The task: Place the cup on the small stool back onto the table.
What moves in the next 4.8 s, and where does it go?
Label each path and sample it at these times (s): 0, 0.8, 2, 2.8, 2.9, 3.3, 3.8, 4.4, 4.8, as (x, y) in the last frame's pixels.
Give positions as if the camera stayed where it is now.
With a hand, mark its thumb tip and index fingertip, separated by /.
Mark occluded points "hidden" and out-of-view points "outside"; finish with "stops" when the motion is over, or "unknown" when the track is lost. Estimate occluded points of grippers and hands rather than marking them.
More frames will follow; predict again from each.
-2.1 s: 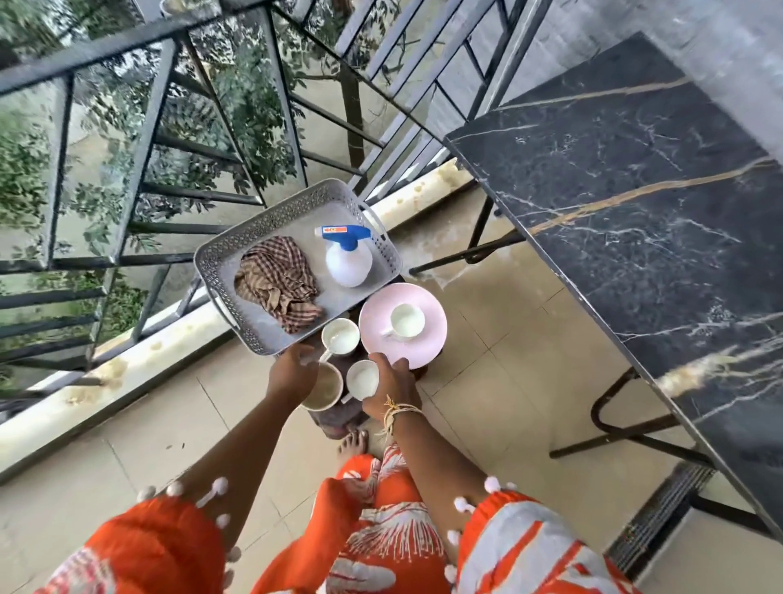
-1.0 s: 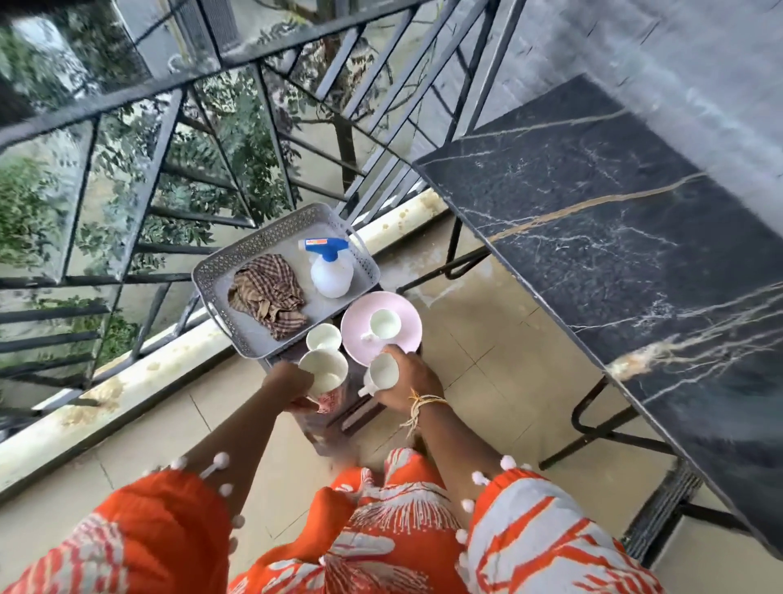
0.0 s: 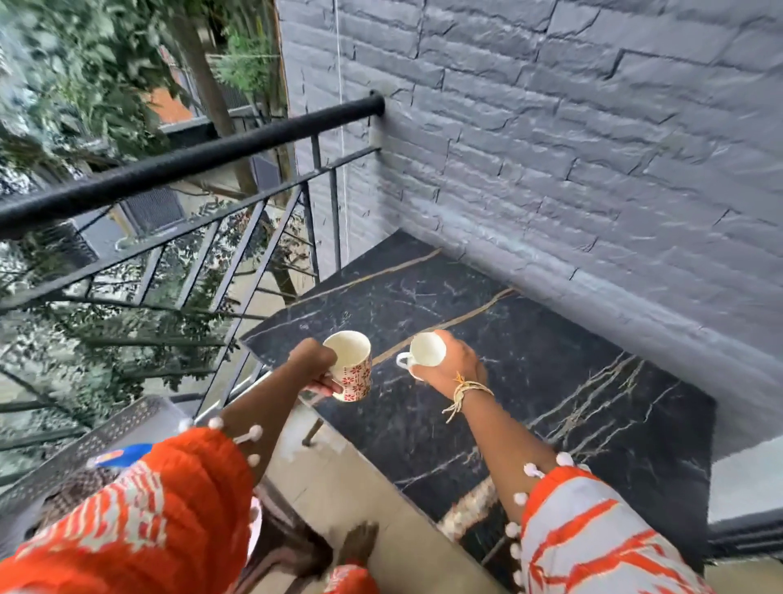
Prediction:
red floral mug: (349, 364) (397, 235) (411, 237) stops
small white cup: (426, 353) (438, 252) stops
small white cup: (125, 570) (125, 570) (125, 570) (125, 570) (125, 570) (125, 570) (135, 568) (124, 562) (158, 501)
small white cup: (212, 524) (212, 524) (212, 524) (212, 524) (212, 524) (212, 524) (208, 524) (207, 529) (225, 499)
left hand: (326, 362)/(323, 362) (387, 233)/(387, 235) (406, 248)/(381, 252) (323, 399)/(319, 395) (291, 429)/(293, 425) (172, 555)/(184, 547) outside (115, 593)/outside (144, 524)/(142, 539)
right hand: (410, 367)/(428, 339) (428, 260)/(437, 243) (431, 291)/(454, 267) (374, 443)/(383, 401) (352, 457)/(361, 421) (260, 532)/(267, 499) (194, 554)/(225, 489) (194, 559)/(217, 507) (215, 536)/(227, 481)

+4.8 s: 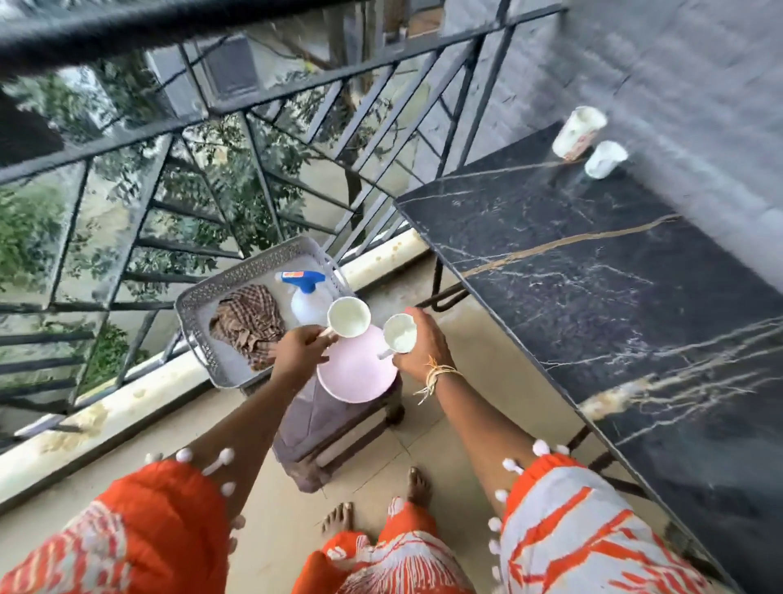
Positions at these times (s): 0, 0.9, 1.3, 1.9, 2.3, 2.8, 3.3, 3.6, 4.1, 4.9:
small white cup: (349, 318) (552, 203) (574, 166) (557, 153) stops
small white cup: (400, 333) (597, 223) (607, 183) (588, 173) stops
pink plate: (357, 364) (357, 364) (357, 364) (357, 364) (357, 364) (357, 364) (357, 364) (362, 357) (356, 364) (429, 268)
left hand: (334, 334)/(335, 344) (536, 217)/(535, 224) (555, 179)/(553, 185) (543, 164)/(535, 169) (547, 171)/(528, 172) (529, 238)/(506, 233) (427, 322)/(420, 307) (340, 366)/(332, 357) (333, 374)/(314, 371) (407, 269)/(411, 263)
right hand: (391, 359)/(401, 319) (578, 242)/(598, 215) (590, 198)/(610, 177) (576, 186)/(591, 168) (568, 210)/(599, 196) (543, 266)/(565, 245) (483, 324)/(473, 315) (398, 379)/(404, 370) (379, 382)/(389, 371) (479, 276)/(480, 267)

